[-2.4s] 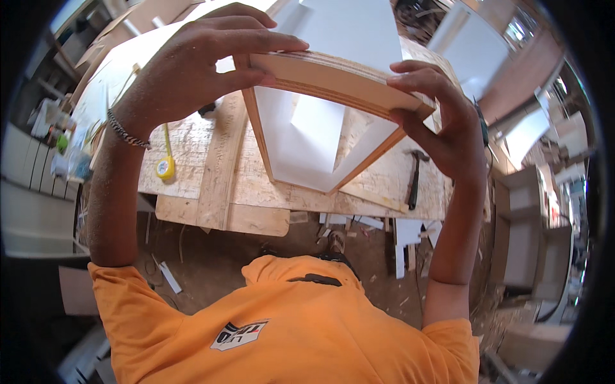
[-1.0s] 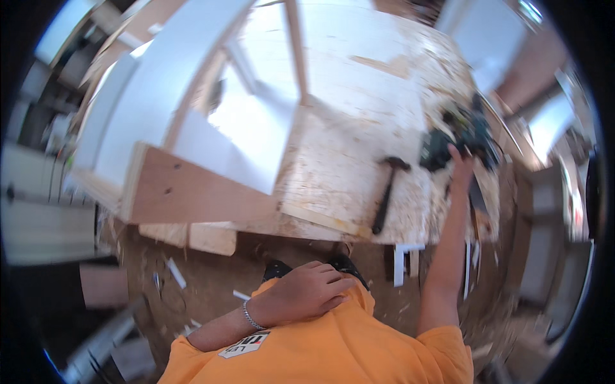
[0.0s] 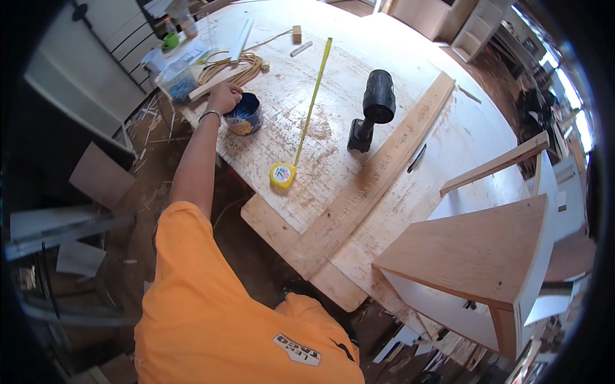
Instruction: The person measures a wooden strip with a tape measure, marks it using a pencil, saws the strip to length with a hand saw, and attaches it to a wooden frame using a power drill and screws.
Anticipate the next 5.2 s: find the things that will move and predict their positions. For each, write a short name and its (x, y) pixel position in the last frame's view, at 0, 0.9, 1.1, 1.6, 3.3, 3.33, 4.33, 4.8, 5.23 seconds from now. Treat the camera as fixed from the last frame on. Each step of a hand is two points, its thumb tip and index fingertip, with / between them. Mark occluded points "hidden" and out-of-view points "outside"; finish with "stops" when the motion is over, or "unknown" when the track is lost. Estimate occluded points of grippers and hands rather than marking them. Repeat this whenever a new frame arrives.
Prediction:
teal cordless drill: hidden outside outside outside (505, 363) (504, 363) (505, 373) (500, 368) (503, 365)
small metal screw: hidden hidden (397, 321) (472, 380) (507, 330) (507, 330) (507, 333) (506, 334) (487, 278)
left hand: (239, 99)/(240, 94) (270, 100)/(274, 97) (402, 327)/(406, 306) outside/(477, 372) (507, 325)/(519, 325) (508, 326)/(518, 326) (509, 328)/(513, 331) (509, 329)/(514, 330) (500, 343)/(527, 335)
right hand: (465, 356)/(464, 356) outside outside outside/(447, 382) (481, 366)/(494, 348) (480, 367)/(494, 348) (482, 373)/(489, 360) (475, 366)/(487, 355) (480, 366)/(487, 353)

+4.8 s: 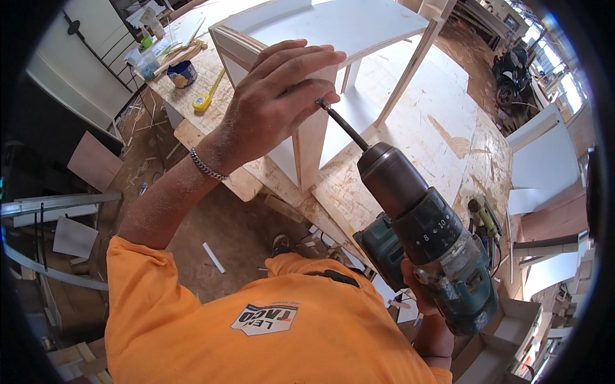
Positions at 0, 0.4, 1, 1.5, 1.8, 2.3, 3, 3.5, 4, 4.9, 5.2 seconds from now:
teal cordless drill: (432, 245) (442, 241) (450, 248) (459, 254) (455, 254) (450, 252) (440, 253) (443, 250) (437, 248) hidden hidden
small metal screw: (318, 101) (329, 100) (351, 105) (373, 106) (369, 106) (364, 108) (355, 108) (355, 108) (353, 111) hidden hidden
left hand: (324, 97)/(327, 91) (292, 100)/(309, 58) (288, 89)/(307, 65) (295, 84)/(304, 60) (301, 84)/(308, 63) (300, 84)/(306, 67) (298, 83)/(303, 70) (297, 84)/(301, 69) (300, 89)/(307, 64) (288, 112)/(289, 74) (291, 115)/(291, 73)
right hand: (403, 263)/(418, 243) (411, 264)/(419, 242) (425, 275)/(431, 251) (436, 280)/(441, 253) (417, 284)/(429, 253) (417, 280)/(429, 248) (405, 279)/(418, 260) (408, 276)/(416, 261) (403, 272)/(411, 257) unknown

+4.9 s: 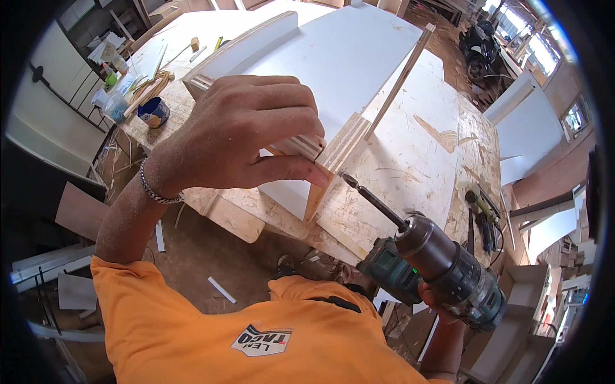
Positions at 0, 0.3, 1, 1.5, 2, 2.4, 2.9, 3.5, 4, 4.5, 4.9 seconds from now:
teal cordless drill: hidden hidden hidden hidden hidden hidden hidden (440, 273) (448, 247) (455, 251) (453, 255)
left hand: (305, 182)/(301, 138) (310, 187)/(305, 137) (315, 184)/(305, 136) (317, 182)/(310, 136) (315, 182)/(312, 135) (312, 184)/(314, 135) (316, 186)/(313, 134) (313, 166)/(320, 126) (323, 151)/(319, 124) (329, 172)/(314, 123) (311, 162)/(302, 135)

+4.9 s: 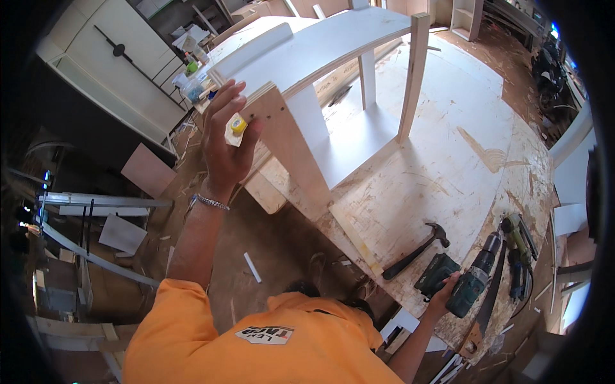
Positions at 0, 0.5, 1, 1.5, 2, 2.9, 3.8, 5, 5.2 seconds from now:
white and plywood cabinet frame: (317, 110) (317, 110) (317, 110) (317, 98) (381, 133) (347, 118) (337, 128) stops
teal cordless drill: (461, 281) (473, 279) (446, 278) (446, 278) (446, 278) (446, 278) (460, 307) (246, 279) (242, 278)
left hand: (261, 119)/(246, 98) (230, 110)/(239, 99) (206, 101)/(214, 88) (219, 51)/(254, 52) (292, 159)/(311, 84) (331, 179)/(321, 124) (234, 135)/(233, 132) (235, 96)/(236, 93) (237, 92)/(236, 90)
right hand: (457, 273)/(459, 271) (463, 273)/(469, 288) (379, 231)/(406, 222) (321, 176)/(345, 158) (407, 206)/(425, 203) (426, 194)/(441, 194) (466, 295)/(471, 293) (244, 276)/(244, 280) (242, 272)/(249, 281)

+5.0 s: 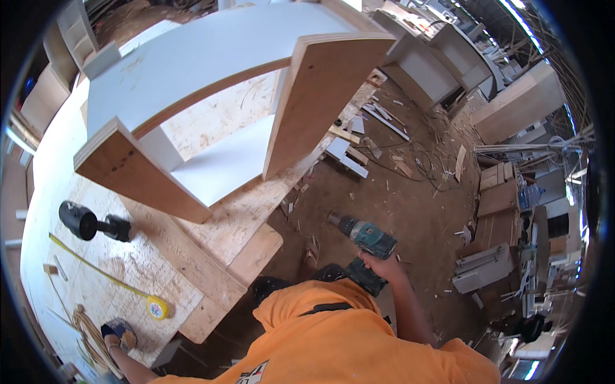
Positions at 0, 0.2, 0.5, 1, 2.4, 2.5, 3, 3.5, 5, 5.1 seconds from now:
teal cordless drill: (368, 245) (369, 248) (367, 249) (393, 216) (397, 237) (407, 234) (447, 192) (435, 162) (444, 153) (444, 152)
small metal screw: hidden hidden hidden hidden (331, 162) (357, 148) (410, 89) (385, 48) (378, 44) (378, 43)
left hand: (111, 330)/(107, 329) (106, 327)/(104, 327) (103, 336)/(103, 338) (144, 303)/(137, 303) (329, 164)/(328, 159) (363, 148)/(358, 145) (416, 93)/(413, 97) (394, 50)/(391, 58) outside outside
right hand: (362, 254)/(365, 254) (358, 257)/(362, 251) (357, 257)/(362, 243) (382, 228)/(379, 223) (384, 261)/(382, 246) (392, 254)/(390, 241) (420, 213)/(417, 204) (407, 182)/(408, 177) (421, 170)/(420, 165) (421, 170)/(420, 165)

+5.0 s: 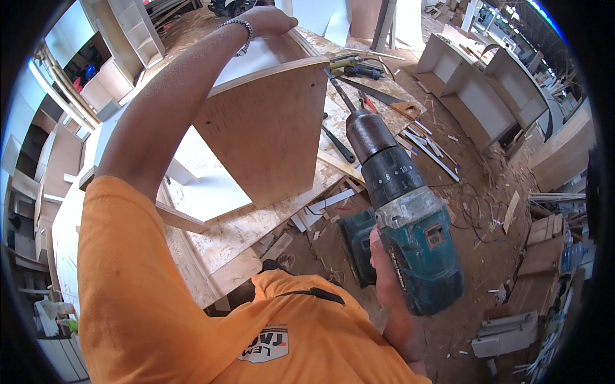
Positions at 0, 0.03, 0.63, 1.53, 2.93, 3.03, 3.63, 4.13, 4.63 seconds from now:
teal cordless drill: (404, 219) (403, 218) (404, 217) (388, 219) (403, 252) (404, 251) (410, 253) (408, 246) (409, 245)
small metal screw: (327, 73) (326, 73) (326, 75) (331, 78) (348, 112) (348, 112) (350, 110) (350, 105) hidden
left hand: (293, 19)/(265, 30) (292, 19)/(266, 30) (294, 19)/(267, 30) (297, 21)/(311, 13) (307, 74)/(327, 67) stops
right hand: (376, 235)/(379, 227) (376, 235)/(379, 227) (372, 241)/(372, 235) (358, 236)/(366, 221) (361, 259)/(386, 249) (366, 261)/(387, 251) (375, 264)/(393, 256) (373, 253)/(384, 257) (374, 254)/(393, 252)

